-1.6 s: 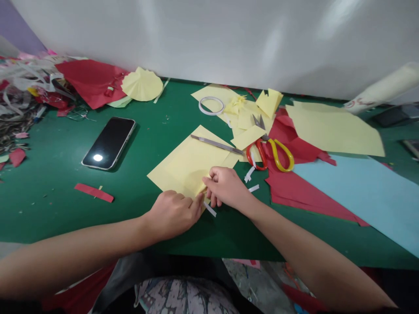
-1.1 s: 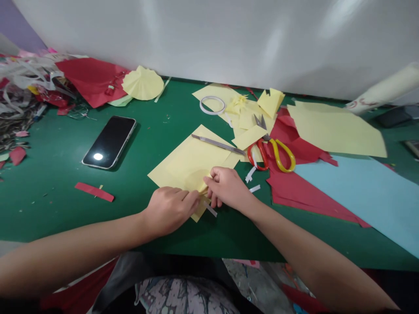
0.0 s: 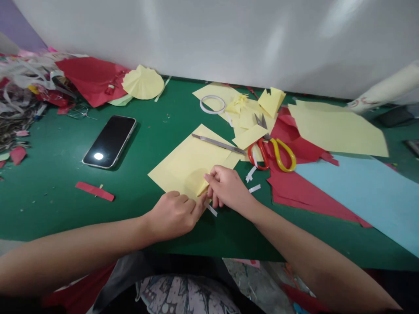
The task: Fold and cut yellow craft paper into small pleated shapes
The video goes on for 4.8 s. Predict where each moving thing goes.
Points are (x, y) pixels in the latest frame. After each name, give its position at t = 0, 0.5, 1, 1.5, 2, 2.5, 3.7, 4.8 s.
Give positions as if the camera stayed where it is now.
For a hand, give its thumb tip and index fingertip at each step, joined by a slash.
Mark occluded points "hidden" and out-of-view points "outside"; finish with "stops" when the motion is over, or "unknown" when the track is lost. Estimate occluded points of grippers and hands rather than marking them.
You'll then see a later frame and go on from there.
left hand: (197, 205)/(206, 196) (198, 205)/(204, 192) (200, 205)/(203, 195) (200, 192)/(192, 197) (194, 200)/(191, 206) (198, 200)/(205, 188) (196, 204)/(200, 191) (193, 195)/(197, 188)

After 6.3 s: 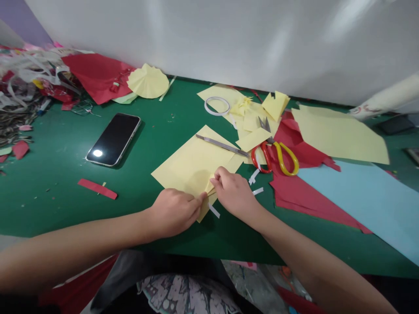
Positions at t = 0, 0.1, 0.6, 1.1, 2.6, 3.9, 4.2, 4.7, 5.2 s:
left hand: (198, 204)/(203, 195) (198, 200)/(202, 192) (198, 203)/(205, 190) (200, 205)/(206, 191) (198, 201)/(207, 189) (202, 209)/(192, 214) (200, 204)/(207, 191) (203, 208)/(204, 199) (203, 209)/(200, 203)

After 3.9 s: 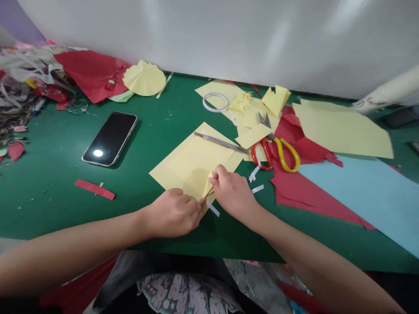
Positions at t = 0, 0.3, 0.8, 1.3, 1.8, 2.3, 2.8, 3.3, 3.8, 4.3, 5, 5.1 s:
left hand: (202, 208)/(191, 213) (200, 203)/(206, 190) (202, 207)/(203, 197) (203, 208)/(200, 202) (204, 209)/(204, 200) (202, 211)/(205, 198) (203, 210)/(207, 198) (204, 211)/(204, 202) (203, 212)/(203, 202) (206, 212)/(204, 203) (202, 213)/(205, 207) (202, 213)/(204, 208)
right hand: (213, 177)/(215, 180) (213, 177)/(215, 180) (213, 177)/(213, 180) (214, 173)/(216, 180) (214, 173)/(214, 177) (213, 172)/(214, 177) (212, 171)/(214, 174) (208, 182)/(220, 175) (220, 166)/(228, 167) (208, 172)/(221, 169) (208, 185)/(218, 170) (209, 183)/(219, 170)

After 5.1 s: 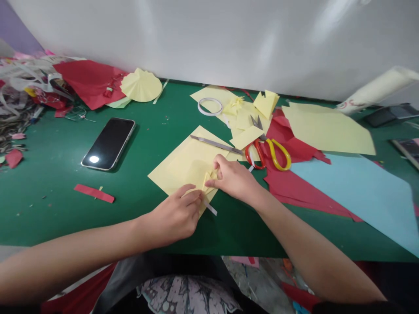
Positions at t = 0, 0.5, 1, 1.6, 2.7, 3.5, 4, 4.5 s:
small pleated yellow paper piece: (208, 181) (208, 183) (205, 188) (207, 190) (206, 191) (207, 185) stops
left hand: (200, 212)/(201, 207) (198, 212)/(197, 211) (200, 210)/(199, 206) (200, 211)/(208, 198) (201, 211)/(205, 194) (201, 211)/(202, 204) stops
right hand: (206, 183)/(215, 170) (210, 178)/(213, 174) (210, 182)/(209, 190) (207, 183)/(206, 188) (203, 184)/(208, 187) (207, 174)/(211, 175) (208, 171)/(210, 173) (206, 171)/(211, 167)

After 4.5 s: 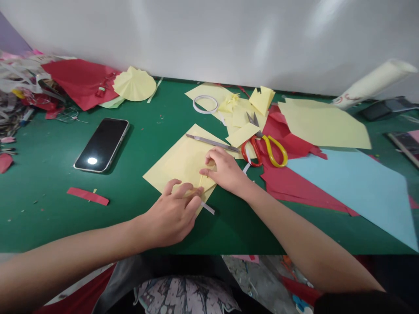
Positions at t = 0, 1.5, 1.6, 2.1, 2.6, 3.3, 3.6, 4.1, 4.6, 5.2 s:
left hand: (194, 211)/(202, 204) (192, 205)/(202, 200) (193, 205)/(201, 200) (194, 211)/(203, 200) (191, 208)/(203, 200) (191, 201)/(195, 197) (191, 201)/(198, 195) (191, 203)/(198, 197) (187, 200)/(200, 197) (188, 201)/(200, 197)
right hand: (202, 170)/(207, 166) (208, 185)/(207, 185) (209, 182)/(205, 180) (208, 180)/(211, 177) (208, 185)/(210, 178) (206, 180)/(208, 179) (204, 180)/(207, 181) (203, 177)/(208, 185) (204, 184)/(201, 179) (203, 178)/(205, 181)

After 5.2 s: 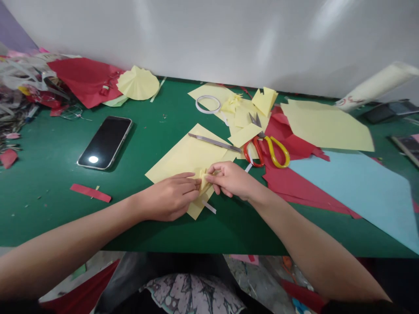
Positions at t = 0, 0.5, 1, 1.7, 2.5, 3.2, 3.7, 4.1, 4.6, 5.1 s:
left hand: (190, 200)/(202, 196) (193, 200)/(207, 191) (193, 203)/(196, 205) (195, 204)/(202, 200) (195, 200)/(201, 201) (194, 202)/(192, 204) (193, 201)/(202, 193) (193, 205)/(199, 201) (192, 205)/(191, 206) (195, 204)/(196, 200)

